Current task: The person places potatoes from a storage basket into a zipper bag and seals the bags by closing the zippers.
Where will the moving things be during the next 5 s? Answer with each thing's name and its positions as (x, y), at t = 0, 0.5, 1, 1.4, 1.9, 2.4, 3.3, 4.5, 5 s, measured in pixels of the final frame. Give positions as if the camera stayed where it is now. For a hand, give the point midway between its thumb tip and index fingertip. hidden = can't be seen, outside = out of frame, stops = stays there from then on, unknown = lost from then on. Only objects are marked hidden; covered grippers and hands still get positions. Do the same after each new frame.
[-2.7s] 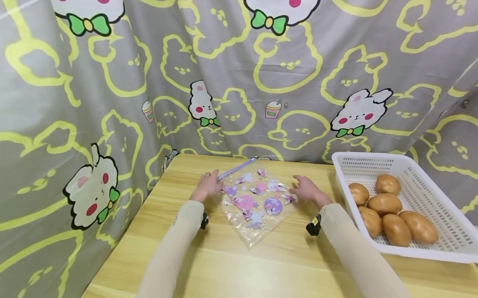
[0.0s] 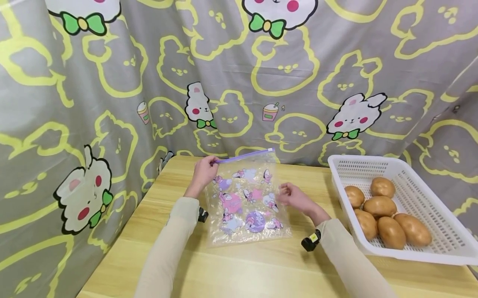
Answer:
clear printed zipper bag with purple seal: (247, 199) (251, 200) (259, 203) (261, 205) (262, 206) (258, 205) (245, 202) (253, 202) (251, 204)
left hand: (217, 163) (224, 162) (234, 162) (235, 162) (226, 159) (227, 164) (230, 152) (271, 175) (270, 178)
right hand: (278, 194) (283, 160) (285, 161) (287, 160) (293, 162) (296, 165) (278, 186) (284, 202) (279, 205)

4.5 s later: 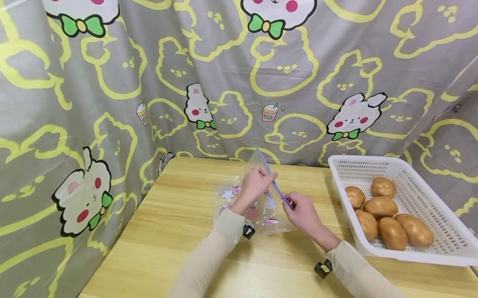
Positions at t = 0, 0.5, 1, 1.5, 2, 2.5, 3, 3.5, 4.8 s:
left hand: (271, 176) (270, 179) (274, 182) (275, 182) (275, 181) (276, 186) (275, 187) (263, 183) (242, 176)
right hand: (284, 203) (279, 206) (277, 211) (277, 211) (283, 207) (286, 207) (287, 201) (289, 194) (294, 188)

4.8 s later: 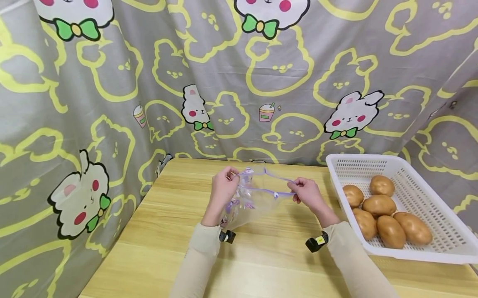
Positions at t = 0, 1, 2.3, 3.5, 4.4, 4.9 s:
clear printed zipper bag with purple seal: (249, 200) (245, 202) (245, 202) (241, 205) stops
right hand: (291, 187) (290, 189) (336, 168) (350, 187) (350, 192) (351, 196)

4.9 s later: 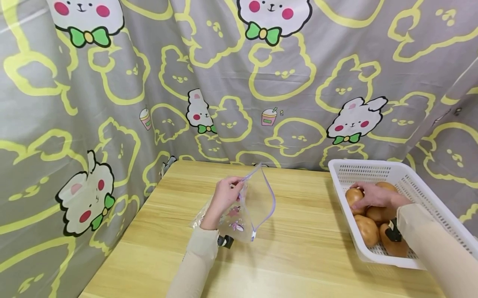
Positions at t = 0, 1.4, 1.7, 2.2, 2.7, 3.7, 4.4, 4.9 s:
brown potato: (356, 199) (358, 181) (346, 180) (319, 180) (298, 183) (275, 192) (275, 202) (258, 211)
left hand: (245, 182) (247, 183) (247, 182) (249, 182) (250, 182) (252, 181) stops
right hand: (353, 202) (357, 178) (344, 177) (317, 176) (297, 179) (275, 191) (275, 202) (279, 201)

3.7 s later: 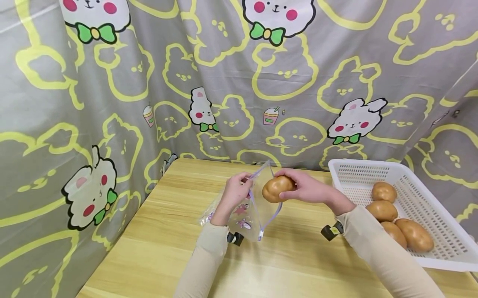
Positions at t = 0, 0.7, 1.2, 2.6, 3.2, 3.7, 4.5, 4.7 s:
brown potato: (278, 189) (277, 199) (260, 207) stops
right hand: (277, 188) (277, 199) (281, 199) (368, 212) (368, 219) (366, 221) stops

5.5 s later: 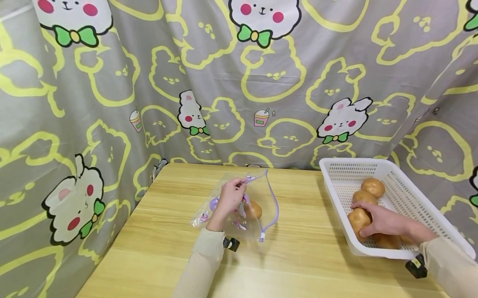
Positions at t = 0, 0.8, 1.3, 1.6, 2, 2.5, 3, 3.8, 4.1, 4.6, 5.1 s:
clear printed zipper bag with purple seal: (239, 208) (239, 208) (239, 207) (240, 207) (241, 207) (243, 208) (245, 207) (246, 207) (246, 207) (248, 207) (254, 206)
brown potato: (360, 223) (364, 207) (348, 195) (334, 190) (313, 185) (295, 186) (280, 188) (274, 191) stops
left hand: (247, 183) (247, 183) (246, 183) (246, 182) (246, 182) (249, 182) (251, 181) (253, 180) (253, 182) (256, 182) (258, 179)
right hand: (357, 221) (365, 209) (344, 194) (331, 188) (312, 183) (295, 184) (280, 187) (273, 190) (270, 190) stops

